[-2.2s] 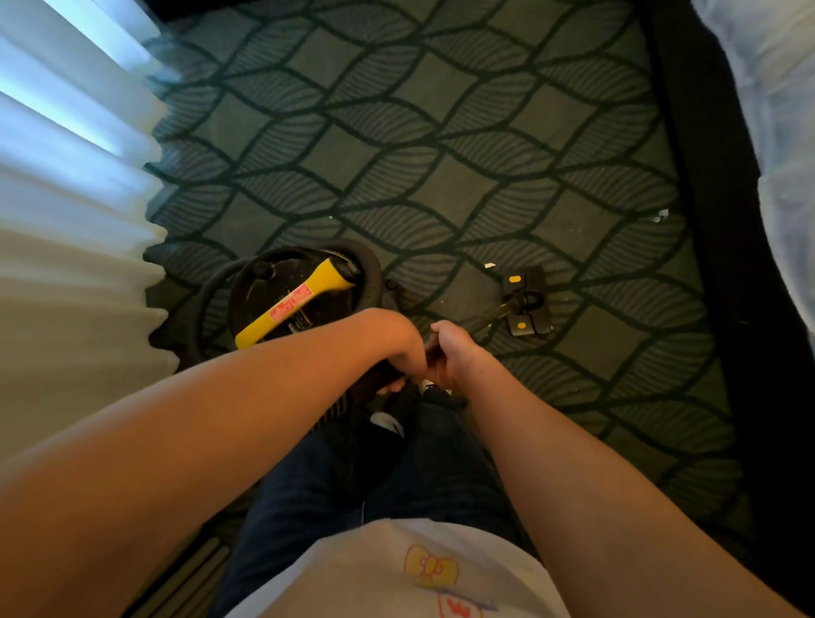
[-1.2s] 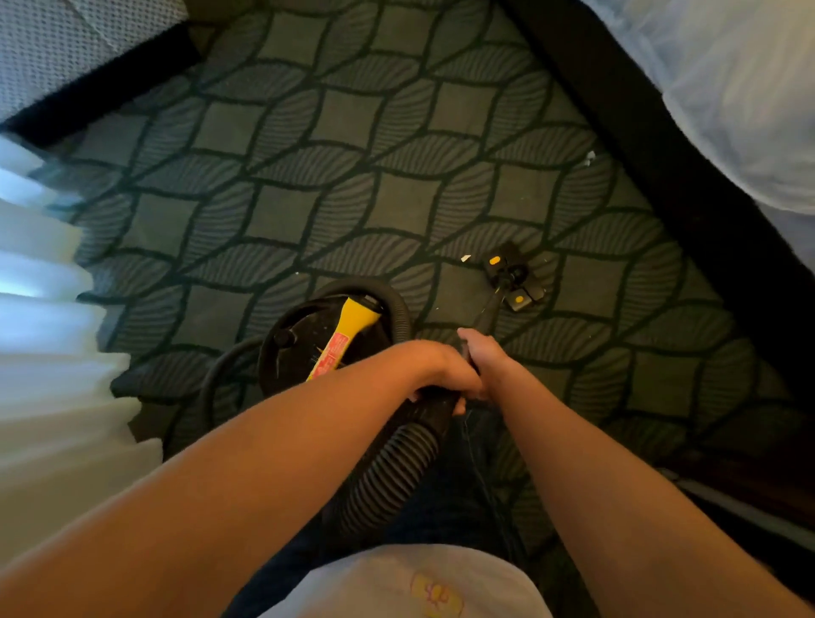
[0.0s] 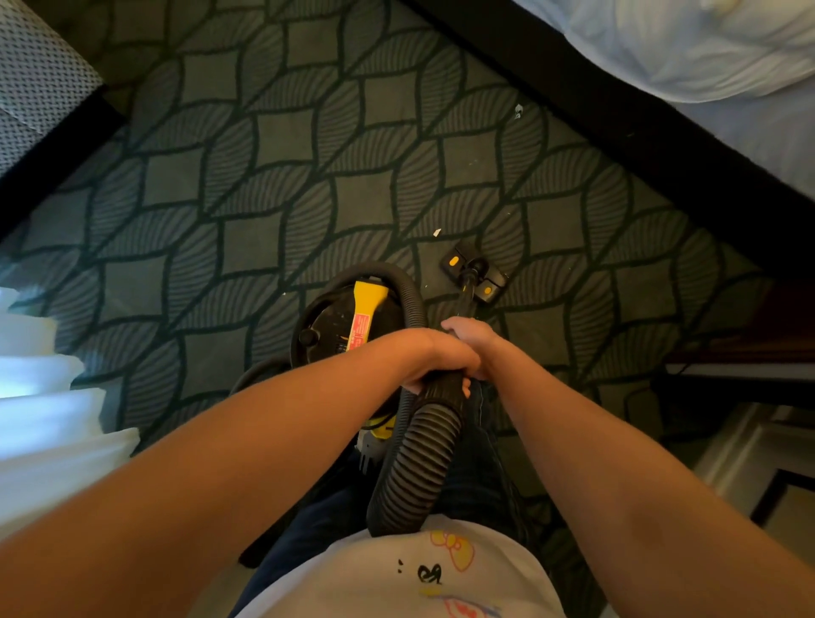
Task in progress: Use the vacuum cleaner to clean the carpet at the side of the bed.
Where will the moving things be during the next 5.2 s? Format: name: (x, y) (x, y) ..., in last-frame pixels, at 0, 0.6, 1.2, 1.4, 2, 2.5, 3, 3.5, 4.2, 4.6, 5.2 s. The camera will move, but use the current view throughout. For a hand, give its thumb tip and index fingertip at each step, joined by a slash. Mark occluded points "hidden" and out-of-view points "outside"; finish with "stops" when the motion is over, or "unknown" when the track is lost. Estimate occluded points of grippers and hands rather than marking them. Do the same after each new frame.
vacuum wand with black floor head: (465, 306) (482, 230) (476, 207) (482, 200) (521, 241) (553, 277) (609, 291) (629, 290) (592, 290) (615, 287) (631, 298)
left hand: (467, 374)/(465, 383) (489, 300)/(489, 311) (487, 212)/(500, 248) (512, 207)/(506, 229) (548, 276)/(547, 286) (587, 307)/(579, 316) (646, 313)/(651, 324) (660, 311)/(659, 322) (621, 306)/(616, 309) (647, 301)/(644, 304) (666, 320)/(663, 323)
right hand: (442, 327)/(445, 335) (459, 253)/(479, 248) (488, 231)/(482, 237) (509, 230)/(500, 238) (545, 288)/(541, 289) (577, 328)/(573, 319) (642, 339)/(640, 336) (679, 334)/(666, 329) (638, 327)/(615, 306) (665, 319)/(637, 297) (693, 335)/(668, 320)

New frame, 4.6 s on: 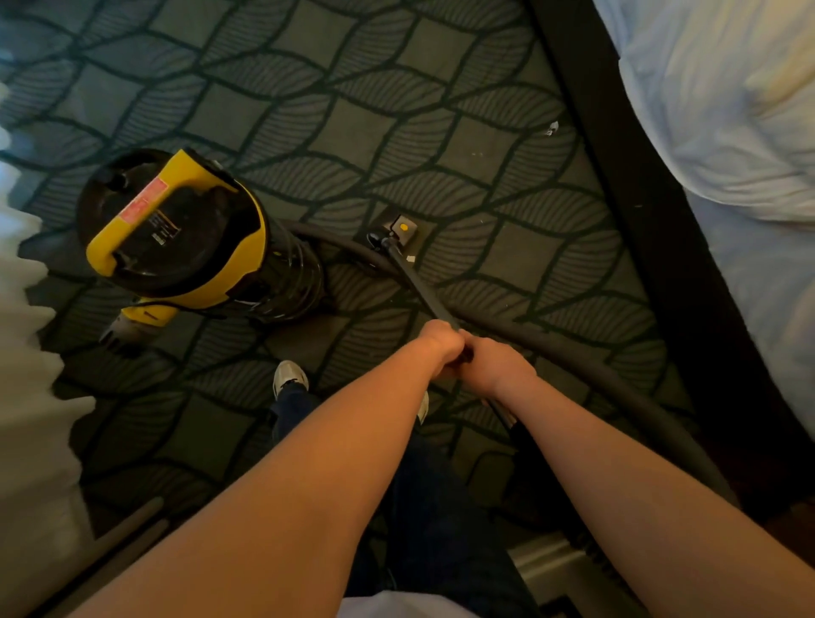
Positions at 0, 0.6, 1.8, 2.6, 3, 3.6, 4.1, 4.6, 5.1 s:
vacuum wand with black floor head: (436, 306) (446, 326) (454, 339) (508, 218) (557, 99) (598, 99) (611, 126) (598, 142) (554, 165)
left hand: (460, 339)/(462, 342) (467, 368)/(469, 372) (484, 384)/(477, 390) (527, 269)/(514, 273) (567, 149)/(551, 157) (610, 136)/(593, 147) (619, 160)/(601, 172) (602, 178)/(586, 190) (558, 211)/(540, 222)
right hand: (450, 361)/(451, 329) (467, 392)/(468, 369) (478, 411)/(483, 417) (520, 298)/(518, 302) (556, 164)/(553, 169) (607, 143)/(602, 142) (614, 164)/(610, 166) (595, 178)/(591, 180) (535, 213)/(538, 221)

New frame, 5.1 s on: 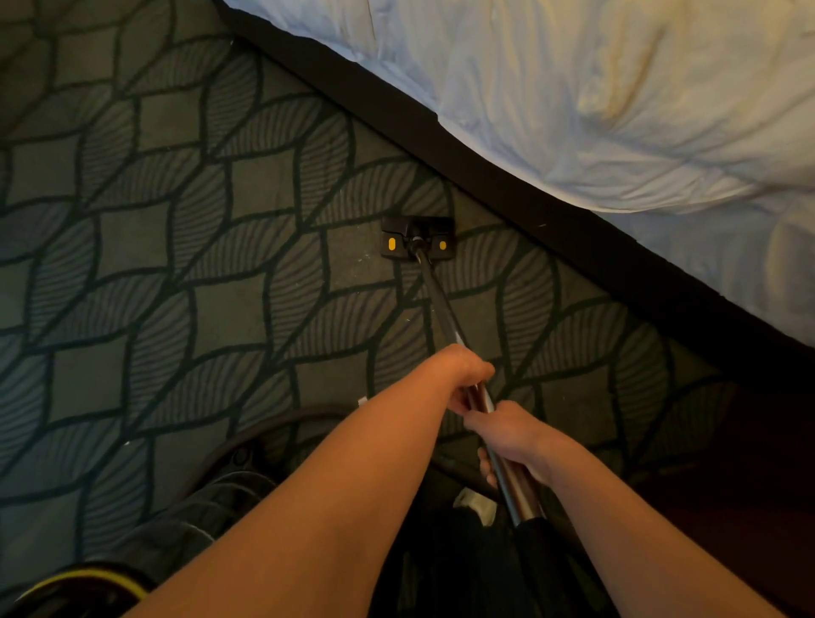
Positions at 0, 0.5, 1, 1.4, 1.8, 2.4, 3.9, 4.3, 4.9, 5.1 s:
vacuum wand with black floor head: (450, 327) (460, 441) (474, 530) (458, 579) outside outside (330, 463) (374, 262) (411, 288) (422, 314)
left hand: (486, 371)/(474, 385) (508, 481)/(489, 493) (532, 574)/(511, 589) (522, 607)/outside outside outside (394, 482)/(388, 501) (413, 280)/(404, 298) (454, 312)/(448, 330) (471, 339)/(471, 359)
right hand: (466, 416)/(476, 429) (482, 546)/(492, 553) outside outside outside outside (378, 595)/(398, 610) (402, 333)/(416, 341) (452, 361)/(464, 373) (474, 390)/(487, 401)

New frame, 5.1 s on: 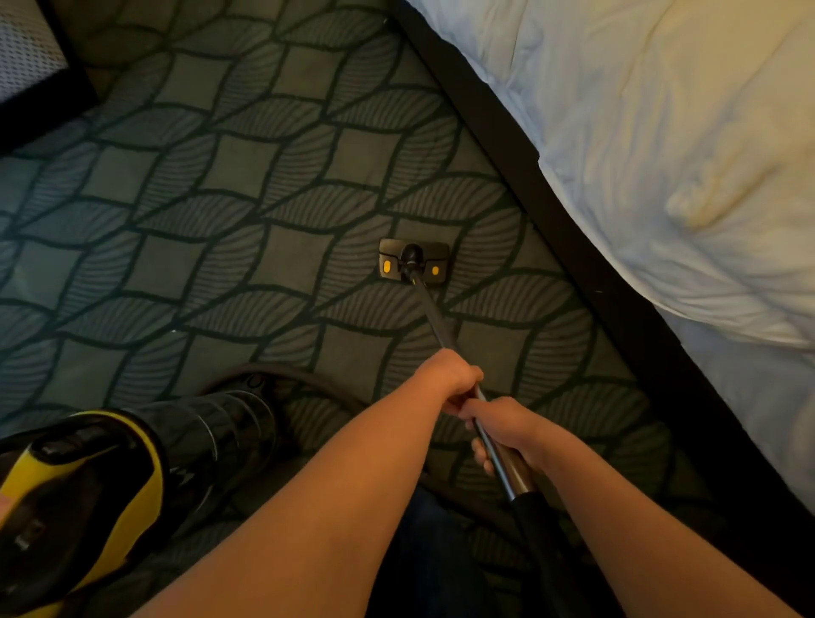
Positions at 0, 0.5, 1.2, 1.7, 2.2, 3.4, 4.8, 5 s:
vacuum wand with black floor head: (444, 335) (452, 425) (455, 347) (487, 349) (491, 336) (134, 288) (242, 234) (259, 227)
left hand: (476, 372)/(470, 388) (495, 464)/(490, 476) (488, 368)/(475, 374) (525, 375)/(514, 385) (536, 365)/(524, 374) (203, 271)/(215, 292) (282, 202)/(274, 223) (301, 192)/(292, 217)
right hand: (460, 414)/(467, 428) (488, 517)/(496, 535) (476, 419)/(488, 432) (527, 420)/(539, 434) (537, 414)/(550, 431) (190, 297)/(220, 289) (300, 200)/(316, 194) (318, 190)/(334, 182)

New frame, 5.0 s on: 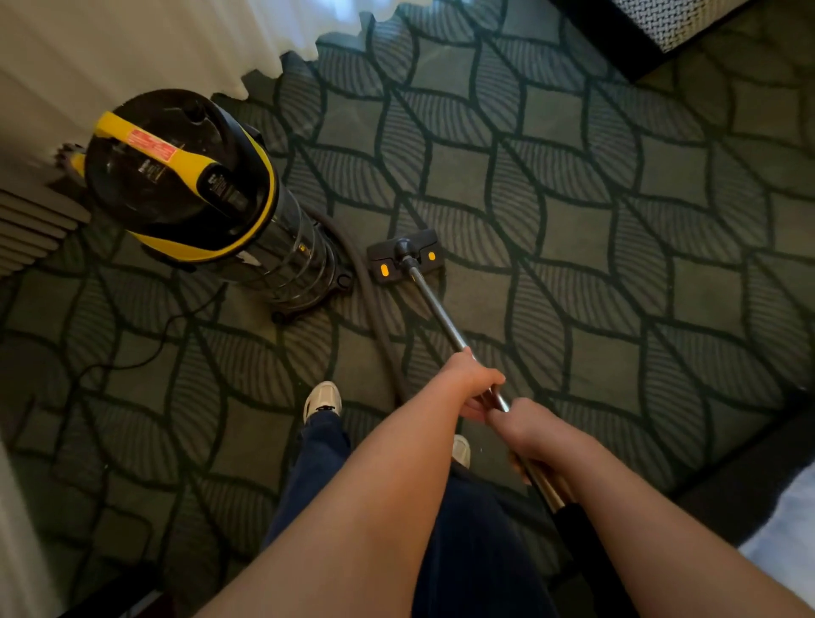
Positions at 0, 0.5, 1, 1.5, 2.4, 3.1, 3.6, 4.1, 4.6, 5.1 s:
vacuum wand with black floor head: (452, 334) (474, 377) (488, 422) (472, 515) outside outside outside outside (13, 587) outside
left hand: (500, 377)/(476, 355) (525, 424)/(504, 404) (525, 471)/(518, 475) (508, 605)/(497, 599) outside outside outside outside outside outside
right hand: (494, 414)/(503, 438) (517, 467)/(524, 495) (524, 518)/(534, 563) outside outside outside outside outside outside outside

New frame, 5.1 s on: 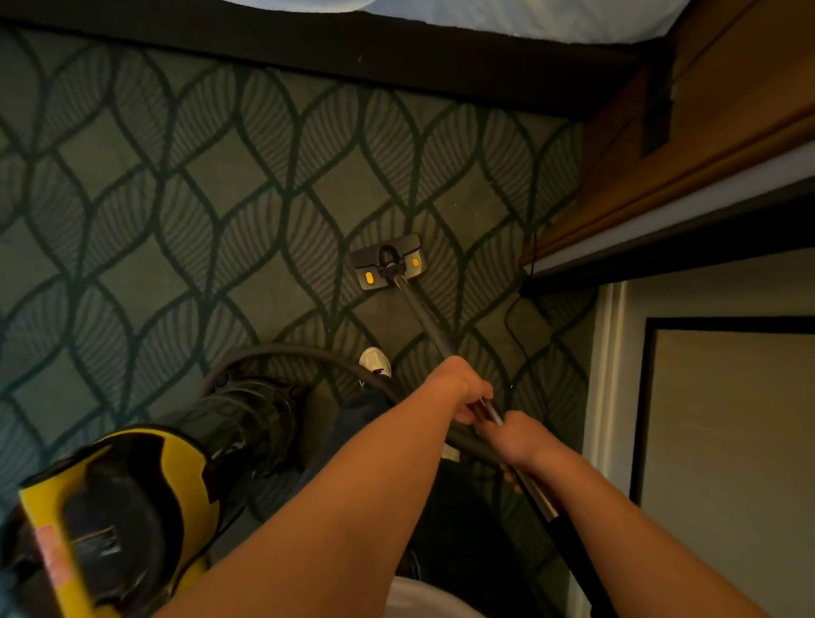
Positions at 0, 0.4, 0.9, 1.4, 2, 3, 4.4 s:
vacuum wand with black floor head: (441, 342) (507, 421) (557, 509) (558, 579) outside outside (492, 327)
left hand: (488, 394)/(477, 400) (555, 467)/(545, 472) (606, 565)/(595, 569) outside outside outside (519, 367)/(515, 365)
right hand: (478, 420)/(491, 449) (558, 506)/(576, 533) (605, 611)/outside outside outside outside (505, 388)/(503, 404)

